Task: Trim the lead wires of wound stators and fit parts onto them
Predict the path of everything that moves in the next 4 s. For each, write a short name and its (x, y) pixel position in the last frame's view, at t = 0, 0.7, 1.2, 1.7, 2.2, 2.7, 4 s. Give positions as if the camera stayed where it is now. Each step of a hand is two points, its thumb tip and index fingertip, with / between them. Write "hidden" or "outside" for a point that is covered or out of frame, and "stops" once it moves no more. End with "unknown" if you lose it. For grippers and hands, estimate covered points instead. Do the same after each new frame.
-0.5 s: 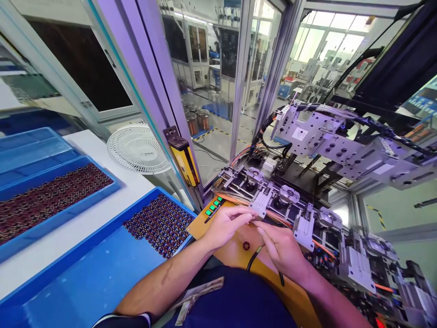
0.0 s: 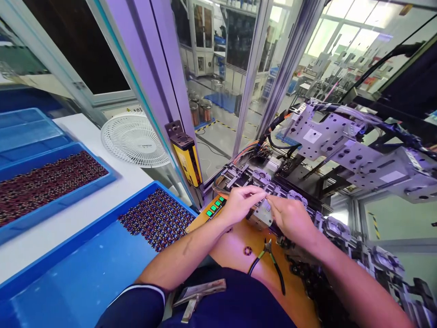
thin copper wire: (266, 194) (270, 160) (277, 139) stops
left hand: (267, 195)/(267, 196) (265, 154)/(264, 157) (275, 137)/(274, 136) (277, 136)/(274, 135) (276, 135)/(272, 135) (275, 136)/(272, 136) (278, 137)/(276, 136)
right hand: (270, 203)/(264, 208) (276, 165)/(273, 168) (282, 171)/(281, 168) (284, 179)/(283, 175) (284, 183)/(282, 178) stops

